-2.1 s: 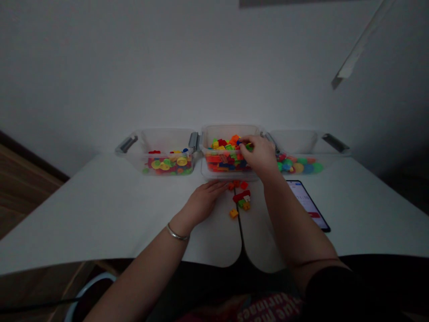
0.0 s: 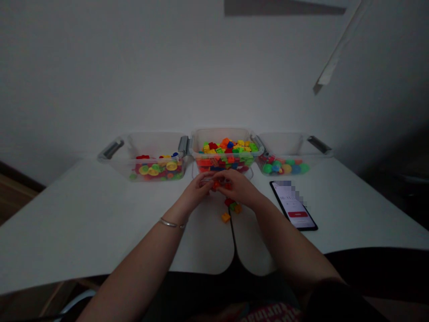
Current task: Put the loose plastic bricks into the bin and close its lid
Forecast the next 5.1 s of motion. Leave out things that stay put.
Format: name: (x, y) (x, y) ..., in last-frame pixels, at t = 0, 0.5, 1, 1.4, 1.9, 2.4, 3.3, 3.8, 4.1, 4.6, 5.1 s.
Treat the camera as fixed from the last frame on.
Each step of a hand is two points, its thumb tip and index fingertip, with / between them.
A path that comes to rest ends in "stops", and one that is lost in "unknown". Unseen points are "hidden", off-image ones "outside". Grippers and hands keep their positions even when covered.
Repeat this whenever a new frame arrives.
orange brick: (217, 184) (248, 148) hidden hidden hidden hidden hidden hidden hidden hidden hidden
orange brick: (227, 188) (227, 188) (224, 189) (221, 191) (218, 192) (216, 188) (246, 153) hidden hidden hidden hidden
yellow-orange brick: (226, 217) (226, 217) (226, 217) (226, 217) (226, 217) (226, 217) (226, 217) (226, 218) (226, 215) (217, 185) (217, 187)
left hand: (216, 180)/(216, 175) (216, 191)/(225, 184) (218, 194)/(231, 187) (221, 194)/(231, 189) (216, 193)/(217, 189) (218, 193)/(214, 187) (227, 207)/(228, 195) (226, 227)/(235, 210) (225, 222)/(232, 215) (223, 187)/(219, 179) (223, 187)/(217, 176)
right hand: (216, 186)/(212, 182) (249, 152)/(248, 149) (240, 152)/(238, 152) (239, 158)/(238, 149) (223, 175)/(218, 173) (218, 190)/(216, 189) (248, 156)/(243, 155) (246, 156)/(241, 152) (242, 160)/(241, 152) (232, 171)/(226, 164) (220, 190)/(211, 184)

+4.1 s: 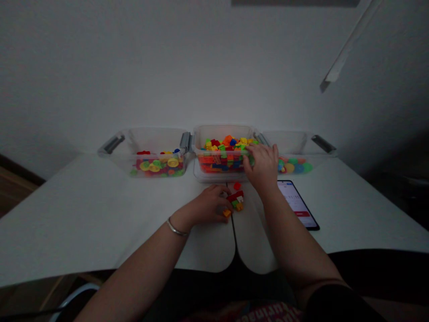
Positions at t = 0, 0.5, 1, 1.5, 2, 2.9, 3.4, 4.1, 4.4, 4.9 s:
yellow-orange brick: (227, 213) (219, 182) (219, 184) (227, 167) (256, 143) hidden hidden hidden hidden hidden
long red brick: (235, 196) (235, 196) (235, 196) (235, 196) (235, 196) (235, 196) (231, 195) (215, 180) (215, 176) (212, 174)
white brick: (240, 199) (240, 199) (240, 199) (240, 199) (240, 199) (240, 199) (237, 197) (221, 180) stops
left hand: (227, 219)/(233, 212) (225, 184)/(221, 176) (225, 184)/(220, 173) (220, 184)/(220, 175) (227, 204)/(234, 198) (229, 203)/(233, 198) (225, 198)/(229, 195) (214, 180)/(211, 178) (219, 181)/(214, 174) (218, 177)/(215, 170)
right hand: (245, 157)/(244, 149) (234, 168)/(229, 160) (222, 187)/(213, 181) (230, 171)/(225, 167) (260, 151)/(251, 145) (244, 162)/(241, 147) (236, 168)/(227, 162) (222, 182)/(219, 174) (222, 178)/(220, 174) (219, 179)/(217, 174)

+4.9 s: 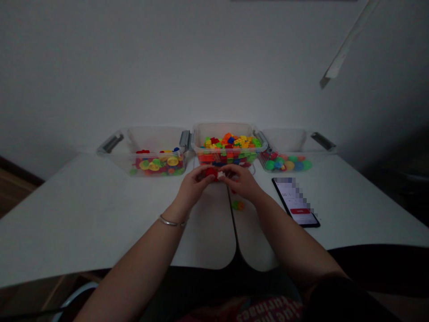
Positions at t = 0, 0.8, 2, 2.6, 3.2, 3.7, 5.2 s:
long red brick: (211, 173) (207, 172) (209, 172) (211, 173) (231, 154) (251, 145) (240, 145)
white brick: (221, 175) (239, 155) hidden (234, 152) stops
left hand: (216, 176)/(214, 168) (211, 171)/(206, 166) (212, 172)/(205, 166) (213, 172)/(206, 170) (211, 170)/(207, 170) stops
right hand: (218, 178)/(216, 173) (238, 159)/(242, 156) (234, 162)/(233, 150) (216, 179)/(213, 174) (237, 159)/(233, 153) (255, 147)/(251, 140) (234, 176)/(226, 178)

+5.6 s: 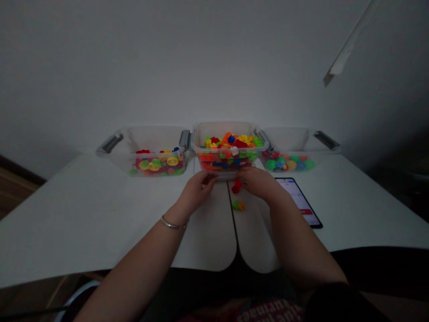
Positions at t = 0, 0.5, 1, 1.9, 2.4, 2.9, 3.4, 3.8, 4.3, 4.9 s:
red-orange brick: (238, 184) (239, 184) (242, 183) (257, 140) hidden hidden hidden hidden hidden hidden
small yellow brick: (241, 206) (241, 206) (241, 207) (216, 174) (214, 173) (214, 172) (219, 176) (219, 174) (259, 145) hidden
small green brick: (236, 205) (236, 205) hidden hidden hidden hidden hidden hidden (210, 174) (211, 176)
left hand: (215, 181)/(218, 178) (235, 207)/(245, 205) (236, 210)/(243, 208) (219, 178)/(215, 169) (216, 174)/(211, 166) (216, 173)/(212, 165) (218, 175)/(217, 169) (217, 174)/(215, 170) (211, 170)/(209, 168) (213, 172)/(211, 167)
right hand: (241, 182)/(234, 182) (239, 184)/(236, 186) (244, 181)/(241, 182) (260, 142)/(255, 140) (250, 148)/(249, 140) (225, 173)/(217, 163) (219, 178)/(213, 174) (220, 177)/(215, 172) (256, 150)/(253, 142) (258, 146)/(255, 139)

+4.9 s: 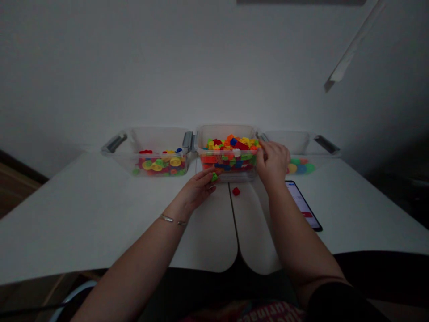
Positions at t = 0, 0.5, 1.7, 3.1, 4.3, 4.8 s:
small red brick: (237, 191) (237, 191) (237, 191) (237, 191) (241, 158) (256, 145)
left hand: (216, 174)/(214, 169) (214, 173)/(213, 167) (215, 170)/(219, 169) (219, 179)/(219, 179) (219, 179)/(219, 178) (217, 185)/(221, 181)
right hand: (260, 149)/(257, 142) (253, 151)/(256, 143) (222, 177)/(218, 176) (242, 164)/(237, 161) (242, 161)/(244, 159) (257, 148)/(255, 146)

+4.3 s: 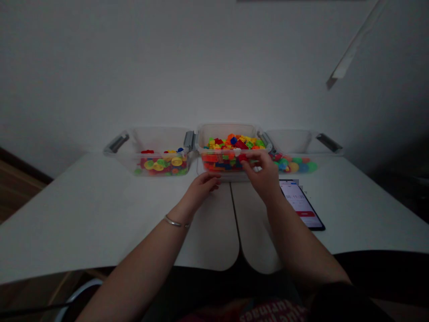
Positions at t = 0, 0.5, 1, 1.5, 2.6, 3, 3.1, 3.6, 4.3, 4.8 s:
clear plastic bin of bricks: (231, 148) (231, 148) (231, 148) (231, 148) (229, 198) (224, 226) (223, 227) (220, 234) (217, 238) (217, 236)
white brick: (237, 152) (237, 152) (237, 152) (237, 152) (237, 152) (237, 152) (237, 152) (237, 152) (209, 218) (207, 216)
small red brick: (242, 158) (256, 145) hidden hidden hidden hidden hidden hidden hidden hidden
left hand: (220, 179)/(220, 178) (218, 185)/(222, 181) (213, 180)/(217, 177) (207, 174)/(203, 161) (163, 211)/(167, 190) (153, 243)/(159, 219) (154, 242)/(161, 220) (130, 241)/(141, 209) (152, 251)/(164, 209) (151, 252)/(167, 210)
right hand: (243, 161)/(245, 159) (258, 147)/(256, 146) (245, 158)/(246, 149) (250, 158)/(250, 154) (267, 224)/(276, 232) (261, 256)/(270, 265) (259, 259)/(266, 266) (279, 271)/(268, 249) (213, 237)/(208, 238) (198, 238)/(185, 253)

